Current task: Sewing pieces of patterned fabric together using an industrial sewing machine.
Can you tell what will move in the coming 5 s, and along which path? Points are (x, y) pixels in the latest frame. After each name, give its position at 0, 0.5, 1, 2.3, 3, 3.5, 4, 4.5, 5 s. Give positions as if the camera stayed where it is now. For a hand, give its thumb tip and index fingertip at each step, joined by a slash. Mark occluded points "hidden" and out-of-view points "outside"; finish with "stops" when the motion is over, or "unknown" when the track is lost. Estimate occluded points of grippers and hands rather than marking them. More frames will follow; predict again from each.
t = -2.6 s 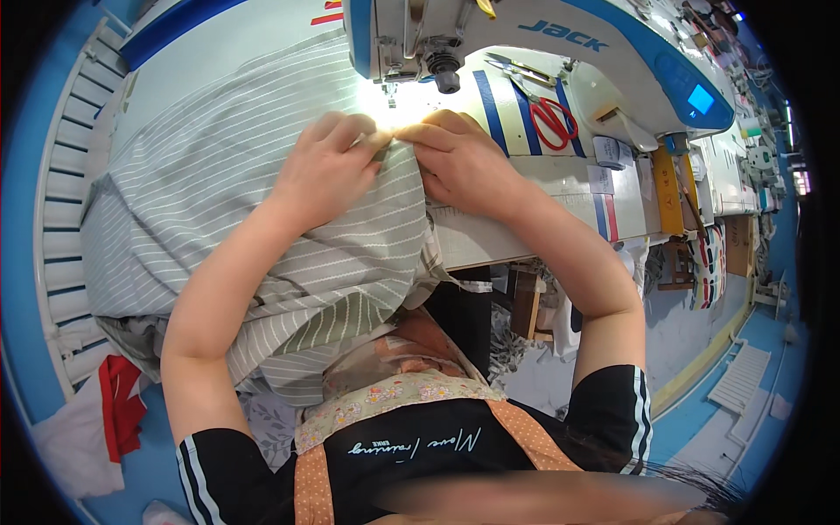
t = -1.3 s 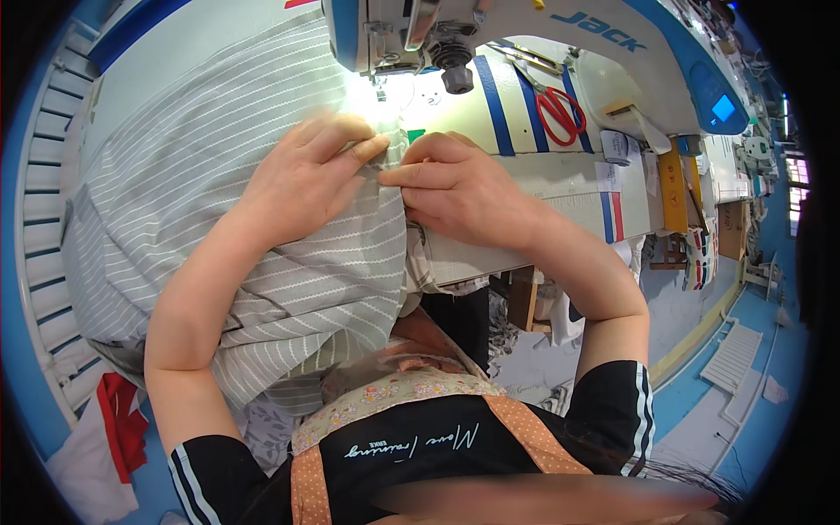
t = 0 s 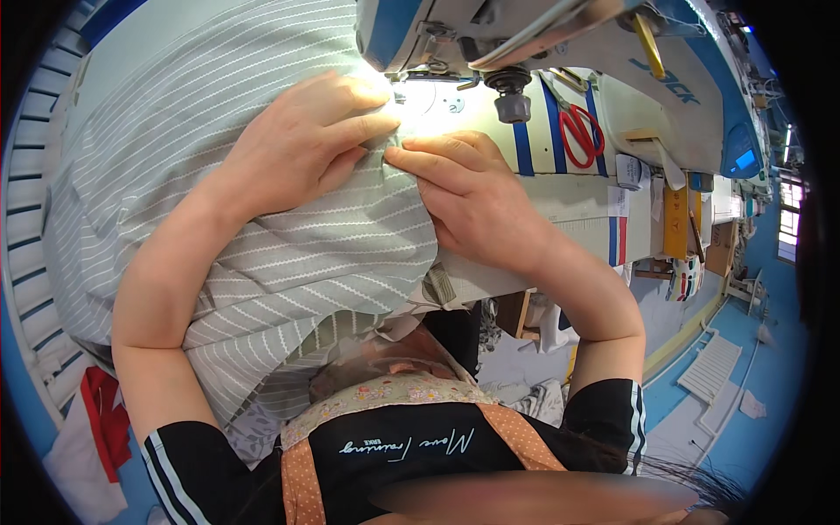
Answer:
green fabric with white stripes: (262, 236) (266, 226) (168, 213) (176, 159) (190, 150) stops
cream leaf-print fabric: (440, 286) (438, 265) (335, 250) (330, 236) (352, 250) (350, 266) (295, 212) (289, 204) (289, 204)
left hand: (355, 144)/(396, 118) (295, 372)/(294, 276) (128, 332)/(118, 308) (164, 244)/(153, 206) (333, 268)/(372, 249) (320, 266)/(361, 245) (392, 279)/(424, 236) (385, 278)/(420, 233) (381, 276)/(417, 233)
right hand: (426, 215)/(408, 183) (487, 222)/(487, 204) (387, 305)/(380, 295) (431, 338)/(435, 329) (420, 316)/(427, 309) (416, 374)/(421, 368) (425, 351)/(431, 341) (564, 291)/(566, 286) (555, 284)/(560, 284)

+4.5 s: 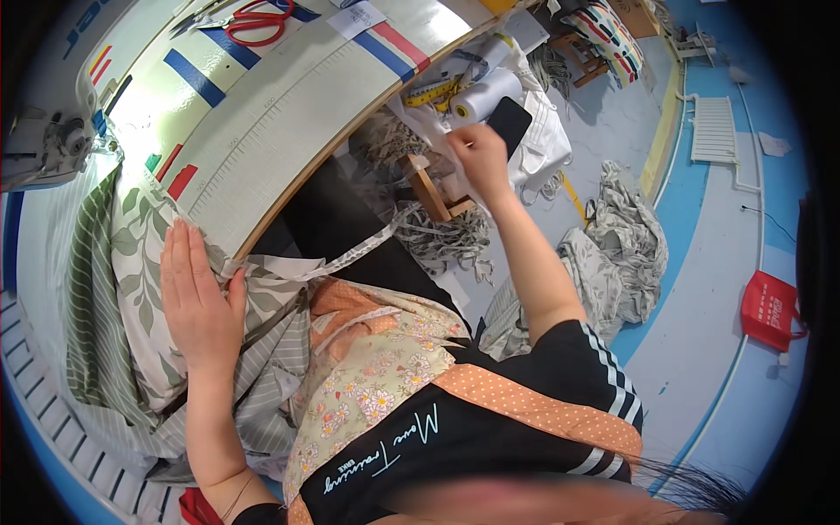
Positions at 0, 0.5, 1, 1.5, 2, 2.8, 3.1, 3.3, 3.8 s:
long white rectangular label: hidden hidden hidden hidden (465, 144) (398, 185) (239, 258) (184, 265) (123, 225)
right hand: (449, 142)/(449, 136) (462, 143)/(468, 140) (476, 129)/(481, 128) (474, 132)/(480, 127) (473, 133)/(478, 129) (464, 121)/(452, 119) (301, 189)/(274, 171) (239, 216)/(205, 231) (170, 171)/(150, 178)

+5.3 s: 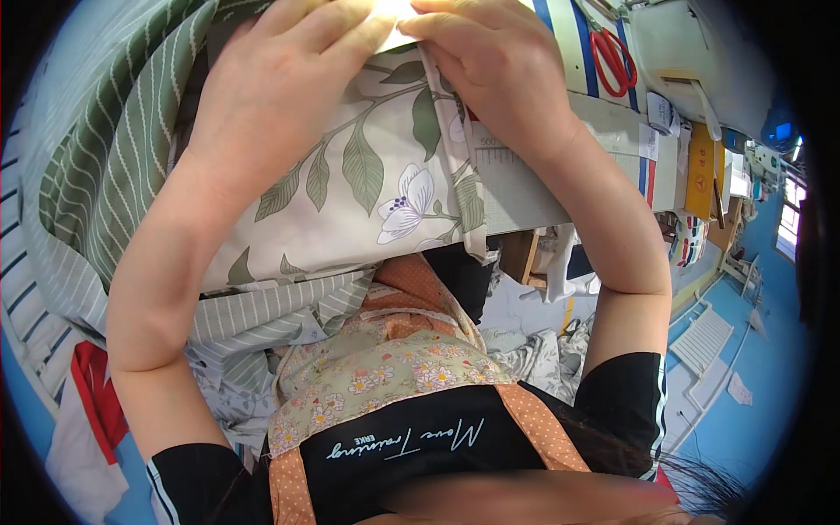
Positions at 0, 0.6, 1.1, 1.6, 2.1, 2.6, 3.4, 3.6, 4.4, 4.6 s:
green fabric with white stripes: (112, 144) (112, 144) (112, 144) (112, 144) (112, 144) (112, 144) (107, 168) (123, 159) (150, 152) (169, 160)
cream leaf-print fabric: (348, 177) (344, 172) (344, 176) (344, 172) (339, 179) (323, 194) (291, 168) (284, 170) (401, 210) (423, 215)
long white rectangular label: (374, 33) (391, 29) (392, 27) (383, 30) (369, 37) (352, 40) (315, 48) (327, 43) hidden hidden
left hand: (331, 57)/(388, 21) (340, 62)/(385, 28) (338, 63)/(387, 28) (342, 71)/(396, 40) (342, 75)/(392, 45) (322, 94)/(350, 62) (146, 89)/(170, 82) (210, 48)/(222, 32) (362, 198)/(359, 175) (409, 208)/(391, 191)
right hand: (423, 35)/(421, 18) (452, 186)/(468, 182) (469, 183)/(475, 183) (445, 195)/(455, 185) (436, 141)/(420, 68) (436, 147)/(422, 79) (431, 135)/(420, 71) (430, 135)/(421, 72) (431, 131)/(429, 77) (436, 125)/(432, 86)

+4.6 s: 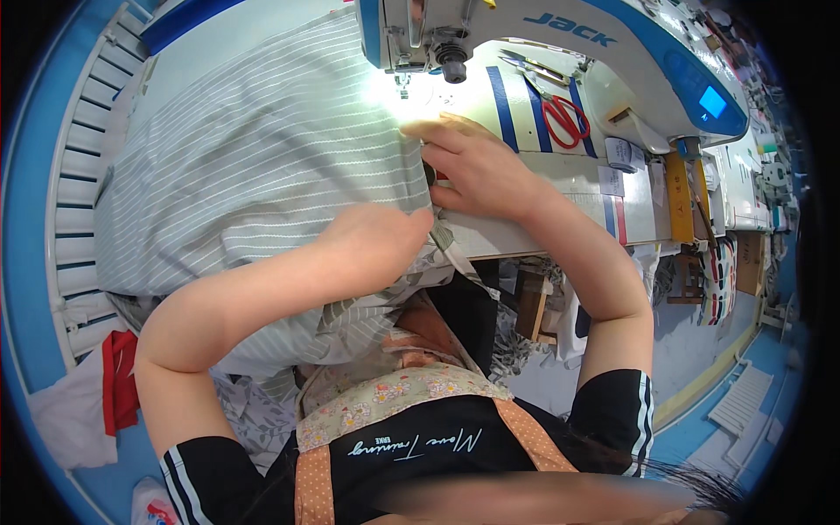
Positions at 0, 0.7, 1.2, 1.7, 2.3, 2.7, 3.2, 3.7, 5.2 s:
green fabric with white stripes: (262, 184) (279, 155) (279, 147) (285, 149) (299, 169) (300, 195) (277, 205) (248, 111) (286, 119)
cream leaf-print fabric: (433, 262) (435, 241) (434, 232) (433, 240) (415, 233) (409, 268) (416, 242) (358, 259) (437, 288)
left hand: (414, 245)/(402, 233) (384, 171)/(410, 148) (381, 185)/(410, 160) (378, 154)/(408, 138) (373, 124)/(401, 107) (353, 123)/(373, 100) (217, 205)/(209, 204) (186, 146)/(178, 151) (303, 195)/(318, 171)
right hand: (435, 188)/(430, 161) (438, 208)/(429, 180) (439, 212)/(431, 190) (440, 198)/(419, 172) (440, 184)/(412, 153) (455, 157)/(440, 136) (424, 283)/(426, 274) (403, 350)/(402, 341) (697, 206)/(700, 206)

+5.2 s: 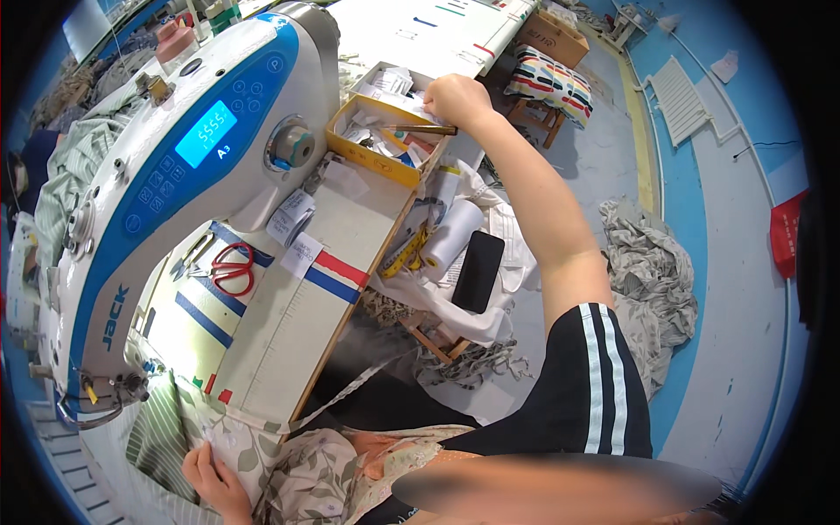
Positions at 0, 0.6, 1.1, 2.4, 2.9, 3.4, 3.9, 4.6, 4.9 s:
small white printed care label: hidden (343, 223) (274, 363) (272, 355) stops
small plain white tag: hidden hidden hidden (398, 84) (351, 178) (326, 282) (339, 276) (282, 309) (282, 309)
yellow pen: (423, 129) (423, 129) (423, 129) (423, 129) (423, 129) (423, 129) (423, 129) (395, 123) (384, 121)
left hand: (212, 463)/(201, 445) (241, 423)/(244, 405) (258, 350)/(260, 354) (263, 349)/(258, 351) (256, 345)/(240, 320) (276, 351)/(260, 327) (274, 383)/(264, 367) stops
right hand: (427, 108)/(432, 102) (363, 210)/(351, 210) (375, 157)/(368, 151) (398, 92)/(395, 93) (363, 180)/(360, 176) (331, 263)/(321, 254) (363, 286)/(353, 279) (397, 132)/(407, 127) (401, 125)/(408, 121)

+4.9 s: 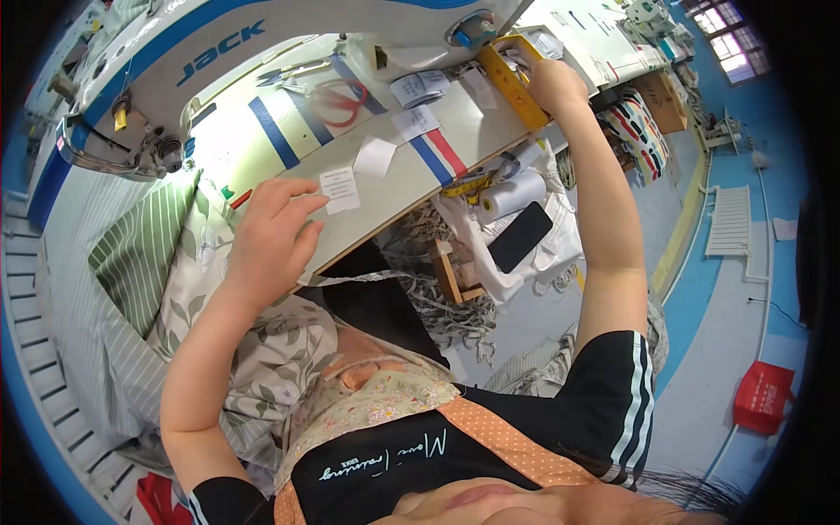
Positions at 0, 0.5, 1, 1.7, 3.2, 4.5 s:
small white printed care label: (340, 190) (340, 190) hidden hidden (339, 209) (270, 297)
small plain white tag: (375, 156) (375, 156) (377, 156) (374, 159) (324, 169) (267, 282)
yellow pen: (522, 68) (551, 62) (414, 137) (439, 124) (541, 98) (541, 98)
left hand: (312, 231)/(319, 204) (326, 213)/(334, 188) (359, 208)/(367, 173) (358, 201)/(361, 175) (329, 189)/(317, 189) (257, 303)/(254, 308)
right hand: (531, 80)/(536, 82) (547, 74)/(543, 56) (419, 134)/(409, 129) (444, 120)/(442, 112) (356, 185)/(359, 179) (292, 280)/(295, 280)

